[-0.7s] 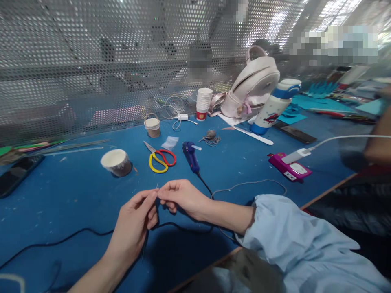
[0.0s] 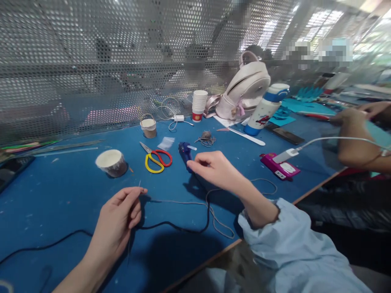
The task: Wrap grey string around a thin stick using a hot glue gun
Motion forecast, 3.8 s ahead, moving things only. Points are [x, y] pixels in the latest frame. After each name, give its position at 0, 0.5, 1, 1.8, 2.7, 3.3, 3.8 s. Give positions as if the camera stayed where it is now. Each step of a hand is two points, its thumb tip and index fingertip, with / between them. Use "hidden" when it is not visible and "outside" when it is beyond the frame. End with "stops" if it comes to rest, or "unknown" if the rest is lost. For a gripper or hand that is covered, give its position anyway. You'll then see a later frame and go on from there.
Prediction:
blue hot glue gun: [185, 151] [187, 147] [179, 173] [176, 179] [174, 185] [170, 179] [174, 173]
thin stick: [134, 220] [137, 219] [133, 215] [134, 214] [133, 216] [145, 220] [141, 220]
grey string: [214, 216] [213, 217] [213, 216] [214, 220] [216, 224] [218, 228] [217, 227]
left hand: [143, 187]/[145, 191] [145, 187]/[143, 190] [136, 184]/[141, 185] [144, 188]/[143, 190] [149, 190]/[144, 193] [163, 196]/[161, 202] [156, 192]/[152, 197]
right hand: [187, 162]/[197, 174] [186, 154]/[184, 157] [179, 188]/[173, 190] [174, 191]/[172, 192] [169, 194]/[173, 194] [162, 196]/[161, 197] [165, 187]/[167, 192]

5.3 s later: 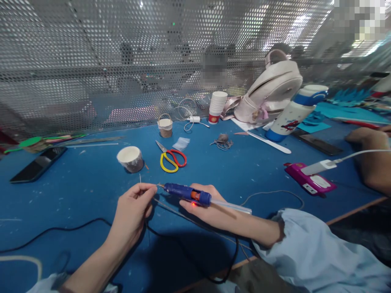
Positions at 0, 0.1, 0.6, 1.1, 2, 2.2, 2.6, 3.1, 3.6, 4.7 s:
blue hot glue gun: [189, 194] [189, 195] [189, 195] [188, 195] [189, 192] [190, 192] [187, 195] [190, 192] [191, 191] [207, 150]
grey string: [235, 239] [235, 239] [235, 239] [235, 239] [235, 238] [235, 238] [236, 240] [236, 239] [236, 239] [230, 217]
right hand: [181, 200]/[191, 204] [181, 202]/[190, 205] [181, 202]/[190, 205] [181, 202]/[190, 205] [182, 198]/[191, 202] [183, 197]/[190, 201] [180, 202]/[188, 204] [182, 198]/[189, 201] [182, 198]/[189, 201] [204, 158]/[209, 160]

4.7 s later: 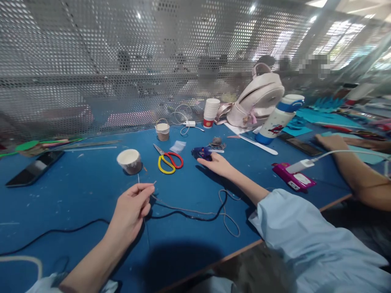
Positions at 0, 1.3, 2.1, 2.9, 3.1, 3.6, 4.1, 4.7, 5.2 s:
thin stick: [144, 210] [150, 211] [150, 216] [151, 215] stops
grey string: [224, 212] [223, 193] stops
left hand: [157, 185]/[153, 188] [162, 191]/[162, 188] [160, 188]/[158, 187] [160, 191]/[160, 189] [159, 189]/[159, 188] [159, 190]/[155, 186] [160, 196]/[157, 185] stops
right hand: [200, 160]/[204, 162] [163, 188]/[165, 189] [166, 182]/[166, 183] [167, 183]/[168, 187] stops

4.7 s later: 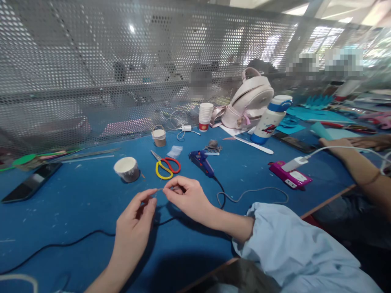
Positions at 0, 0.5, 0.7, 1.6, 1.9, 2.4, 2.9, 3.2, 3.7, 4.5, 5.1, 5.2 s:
left hand: [155, 200]/[155, 192] [156, 200]/[156, 193] [156, 199]/[157, 193] [159, 198]/[159, 193] [160, 197]/[160, 192] [163, 198]/[159, 195] [162, 196]/[160, 195] [161, 196]/[160, 196] [161, 196]/[161, 200] [161, 197]/[159, 206] stops

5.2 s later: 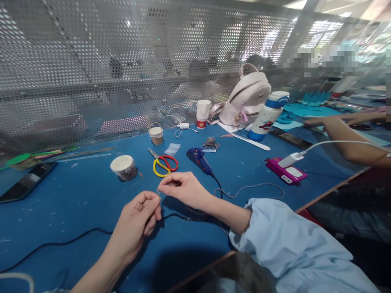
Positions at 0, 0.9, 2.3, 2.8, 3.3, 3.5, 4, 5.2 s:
blue hot glue gun: [198, 158] [198, 158] [198, 158] [197, 153] [185, 190] stops
thin stick: [148, 221] [145, 219] [139, 216] [141, 214] [138, 208] stops
grey string: [218, 189] [218, 189] [219, 212] [219, 209] [227, 221] stops
left hand: [160, 195]/[158, 205] [157, 194]/[156, 194] [149, 189]/[149, 188] [150, 189]/[150, 190] [147, 191]/[147, 191] [148, 191]/[148, 191] stops
right hand: [159, 188]/[159, 190] [161, 187]/[160, 189] [198, 178]/[200, 182] [196, 160]/[196, 161] [181, 201]/[185, 199] [179, 203]/[182, 199] [180, 203]/[183, 199] [181, 202]/[185, 200]

